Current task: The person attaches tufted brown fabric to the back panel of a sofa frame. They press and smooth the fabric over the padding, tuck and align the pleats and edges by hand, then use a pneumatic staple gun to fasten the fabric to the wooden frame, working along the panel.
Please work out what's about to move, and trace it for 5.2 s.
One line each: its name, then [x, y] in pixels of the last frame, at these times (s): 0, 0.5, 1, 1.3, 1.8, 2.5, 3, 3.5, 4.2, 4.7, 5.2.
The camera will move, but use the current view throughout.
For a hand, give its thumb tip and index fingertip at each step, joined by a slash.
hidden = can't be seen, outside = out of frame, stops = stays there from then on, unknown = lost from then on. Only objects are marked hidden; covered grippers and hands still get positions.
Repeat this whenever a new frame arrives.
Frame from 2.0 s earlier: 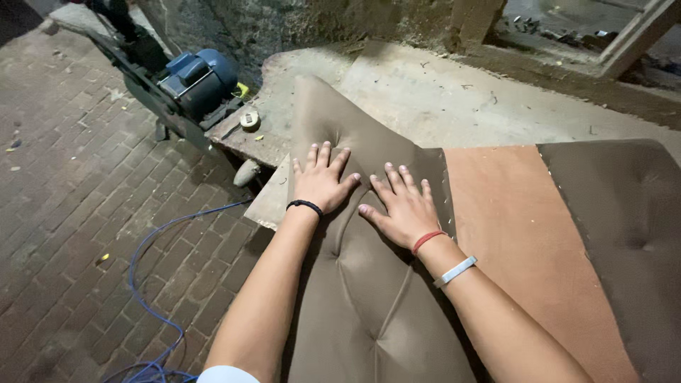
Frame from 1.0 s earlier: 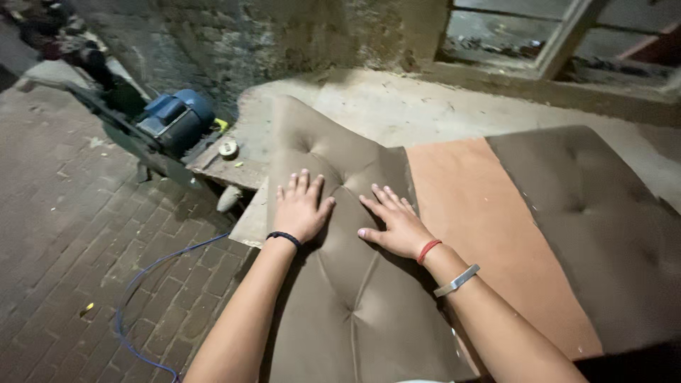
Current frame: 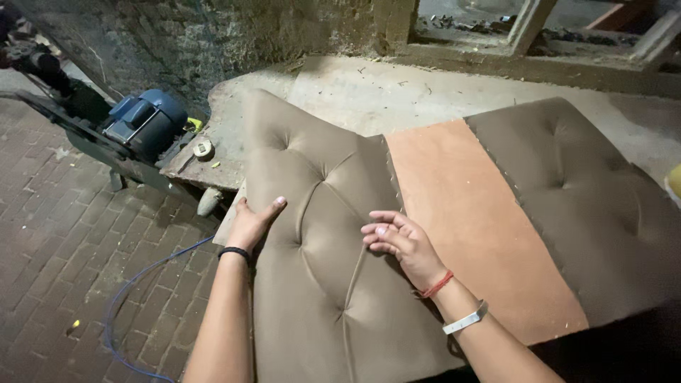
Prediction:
sofa frame with tufted brown fabric and plywood panel: [463, 229] [460, 217] [455, 210] [459, 211] [454, 203] [440, 185] [440, 185] [440, 185] [409, 181] [404, 175] [411, 179]
left hand: [283, 202]/[248, 199] [283, 176]/[253, 185] [301, 139]/[273, 145] [305, 139]/[278, 130] [392, 208]/[378, 170] [427, 231]/[403, 198] [418, 218]/[407, 201] [421, 210]/[407, 195] [558, 211]/[524, 178] [545, 219]/[535, 202] [537, 244]/[536, 227]
right hand: [381, 227]/[372, 216] [370, 215]/[363, 209] [354, 182]/[357, 175] [360, 187]/[364, 181] [427, 205]/[425, 198] [469, 227]/[466, 213] [552, 218]/[522, 200] [558, 220]/[543, 202] [504, 129]/[500, 101] [485, 96]/[493, 93] [507, 108]/[519, 106]

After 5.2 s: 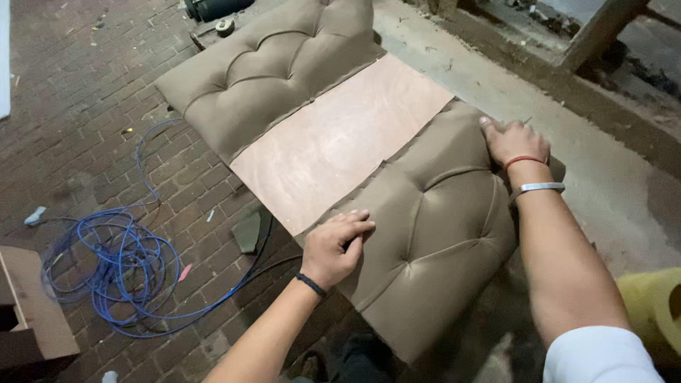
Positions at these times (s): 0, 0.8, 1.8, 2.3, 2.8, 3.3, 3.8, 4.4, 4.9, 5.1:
sofa frame with tufted brown fabric and plywood panel: [340, 138] [333, 176] [323, 169] [318, 171] [319, 137] [325, 126] stops
left hand: [359, 236]/[371, 223] [284, 269]/[296, 262] [358, 298]/[326, 255] [345, 355]/[330, 327] [257, 285]/[259, 268] [278, 233]/[258, 208] [339, 291]/[334, 253] [202, 257]/[201, 256] [197, 262]/[203, 253] [206, 259]/[205, 241]
right hand: [484, 121]/[513, 131] [473, 221]/[514, 219] [386, 262]/[400, 217] [394, 211]/[402, 188] [364, 203]/[383, 178] [363, 213]/[378, 178] [371, 232]/[381, 215] [395, 234]/[398, 220] [395, 237]/[397, 222] [386, 239]/[394, 222]

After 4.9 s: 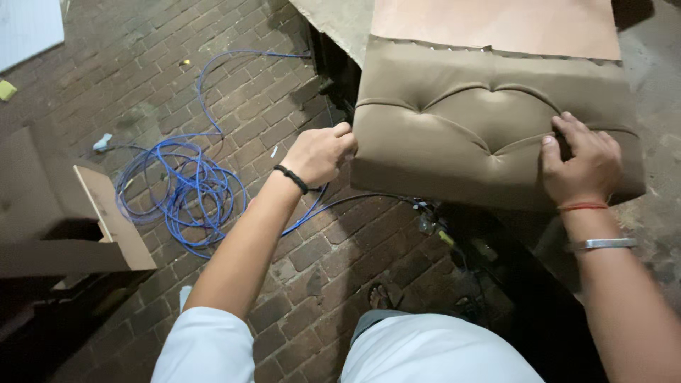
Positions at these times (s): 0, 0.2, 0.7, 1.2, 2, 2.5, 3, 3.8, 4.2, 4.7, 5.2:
left hand: [338, 160]/[347, 150] [364, 149]/[363, 132] [523, 170]/[521, 122] [556, 148]/[536, 106] [531, 120]/[523, 119] [559, 168]/[573, 137] [500, 151]/[494, 148] [521, 113]/[524, 109] [436, 110]/[406, 74] [461, 114]/[454, 75] [521, 133]/[504, 85]
right hand: [554, 143]/[556, 129] [548, 143]/[557, 126] [531, 156]/[538, 133] [589, 185]/[606, 149] [582, 130]/[586, 112] [578, 133]/[577, 125] [537, 142]/[539, 126] [540, 124]/[552, 101] [515, 128]/[532, 94] [467, 124]/[478, 88] [534, 151]/[568, 108]

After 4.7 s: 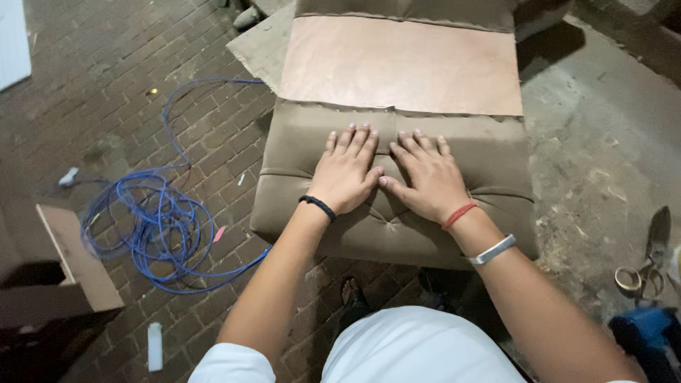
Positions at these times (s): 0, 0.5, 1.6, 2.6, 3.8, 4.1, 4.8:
left hand: [379, 170]/[371, 130] [434, 191]/[417, 141] [466, 198]/[448, 158] [366, 148]/[363, 128] [390, 138]/[380, 112] [394, 126]/[381, 103] [375, 115]/[371, 112]
right hand: [383, 182]/[394, 143] [449, 207]/[479, 163] [471, 196]/[490, 159] [372, 160]/[384, 120] [386, 150]/[390, 109] [387, 138]/[389, 99] [398, 111]/[400, 98]

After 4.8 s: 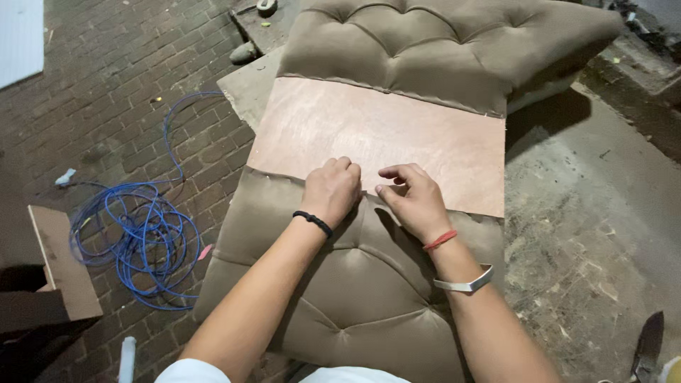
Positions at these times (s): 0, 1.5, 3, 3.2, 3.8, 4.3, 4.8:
sofa frame with tufted brown fabric and plywood panel: [381, 144] [381, 144] [381, 144] [381, 144] [381, 144] [381, 144] [387, 171]
left hand: [357, 184]/[353, 180] [355, 183]/[364, 178] [351, 165]/[355, 156] [351, 163]/[355, 156] [357, 166]/[353, 167] [288, 157]/[291, 154] [310, 262]/[323, 228]
right hand: [379, 189]/[382, 174] [388, 185]/[387, 177] [458, 159]/[424, 133] [497, 152]/[441, 128] [499, 145]/[430, 121] [391, 183]/[387, 174] [520, 261]/[570, 277]

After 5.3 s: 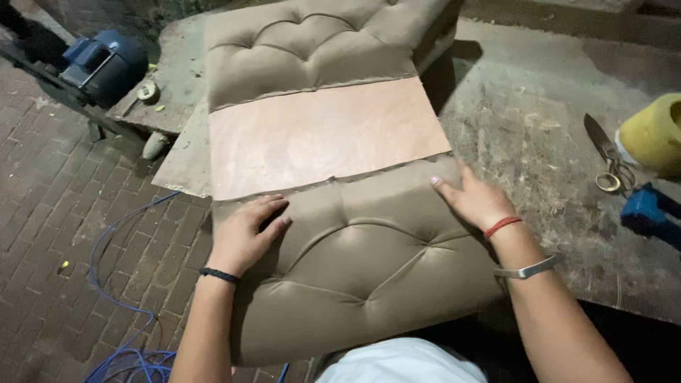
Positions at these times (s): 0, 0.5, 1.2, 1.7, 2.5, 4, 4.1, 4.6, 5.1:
sofa frame with tufted brown fabric and plywood panel: [325, 136] [366, 129] [363, 114] stops
blue pneumatic staple gun: [653, 215] [653, 215] [630, 215] [496, 114] [458, 72] [452, 76] [452, 76] [452, 76] [453, 92]
left hand: [289, 221]/[284, 202] [479, 212]/[444, 171] [423, 197]/[400, 180] [446, 176]/[423, 163] [466, 169]/[440, 159] [432, 183]/[416, 168] [427, 184]/[406, 166] [419, 183]/[383, 160] [416, 182]/[379, 161]
right hand: [436, 182]/[466, 160] [462, 198]/[459, 184] [607, 223]/[629, 197] [500, 134]/[497, 129] [463, 87]/[472, 76] [447, 172]/[441, 165] [435, 176]/[428, 170] [426, 128]/[427, 122] [430, 131]/[424, 100]

